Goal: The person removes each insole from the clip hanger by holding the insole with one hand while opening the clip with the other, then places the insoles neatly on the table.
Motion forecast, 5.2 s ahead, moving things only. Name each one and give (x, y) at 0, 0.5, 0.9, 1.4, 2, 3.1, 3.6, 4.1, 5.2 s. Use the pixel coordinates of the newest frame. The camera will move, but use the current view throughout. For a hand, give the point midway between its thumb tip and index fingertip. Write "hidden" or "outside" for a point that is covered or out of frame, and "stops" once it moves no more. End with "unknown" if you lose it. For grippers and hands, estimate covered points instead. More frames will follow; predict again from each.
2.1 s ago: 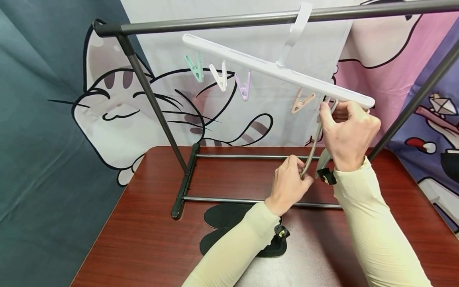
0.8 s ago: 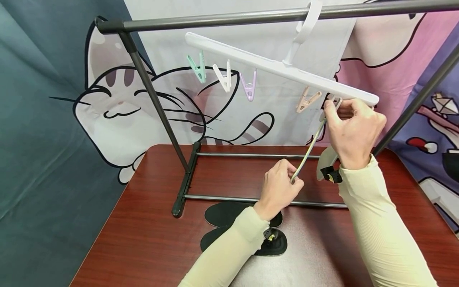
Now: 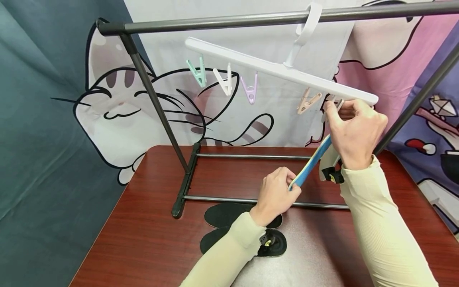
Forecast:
blue and beige insole: (311, 163) (309, 170) (307, 178) (312, 194) (323, 212) (328, 229) (331, 235) stops
left hand: (296, 184) (292, 184) (287, 189) (297, 195) (317, 206) (323, 215) (318, 215) (320, 196) (326, 162)
right hand: (336, 102) (337, 102) (338, 99) (338, 99) (340, 99) (344, 98) (356, 99) (364, 100) (369, 96)

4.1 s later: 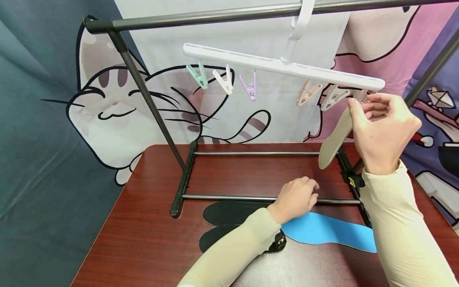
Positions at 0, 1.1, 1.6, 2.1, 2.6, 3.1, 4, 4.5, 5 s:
blue and beige insole: (336, 138) (336, 138) (338, 137) (342, 135) (343, 134) (340, 134) (336, 142) (324, 158) (325, 170)
white clip hanger: (285, 67) (284, 67) (286, 67) (288, 68) (290, 68) (288, 69) (294, 69) stops
left hand: (318, 192) (324, 158) (330, 159) (329, 158) (329, 160) (325, 161) (320, 167) (313, 174) (314, 182)
right hand: (361, 94) (366, 90) (367, 91) (370, 93) (372, 93) (370, 93) (378, 91) stops

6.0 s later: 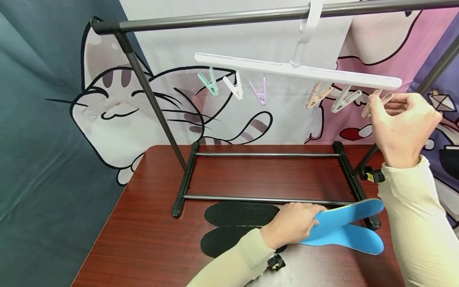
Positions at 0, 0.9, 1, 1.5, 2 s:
blue and beige insole: (337, 218) (339, 256) (339, 257) (340, 265) (340, 266)
left hand: (324, 217) (332, 248) (332, 249) (328, 252) (326, 255)

